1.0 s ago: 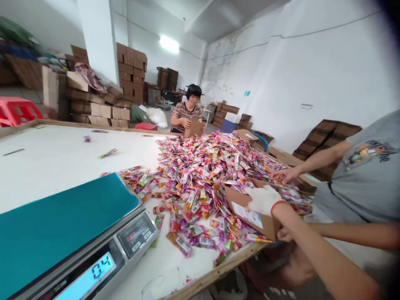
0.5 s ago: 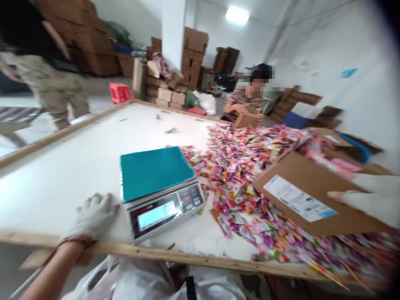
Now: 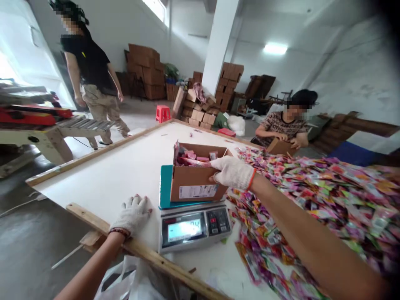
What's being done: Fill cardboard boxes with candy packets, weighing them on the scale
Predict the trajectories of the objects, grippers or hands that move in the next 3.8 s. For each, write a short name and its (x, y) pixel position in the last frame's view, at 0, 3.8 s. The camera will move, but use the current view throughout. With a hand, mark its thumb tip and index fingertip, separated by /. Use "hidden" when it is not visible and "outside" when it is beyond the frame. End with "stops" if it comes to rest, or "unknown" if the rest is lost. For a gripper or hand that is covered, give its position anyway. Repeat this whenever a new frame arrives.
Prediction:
left hand: (148, 208)/(145, 197) (148, 171)/(153, 163)
right hand: (214, 176)/(210, 171) (215, 170)/(209, 155)

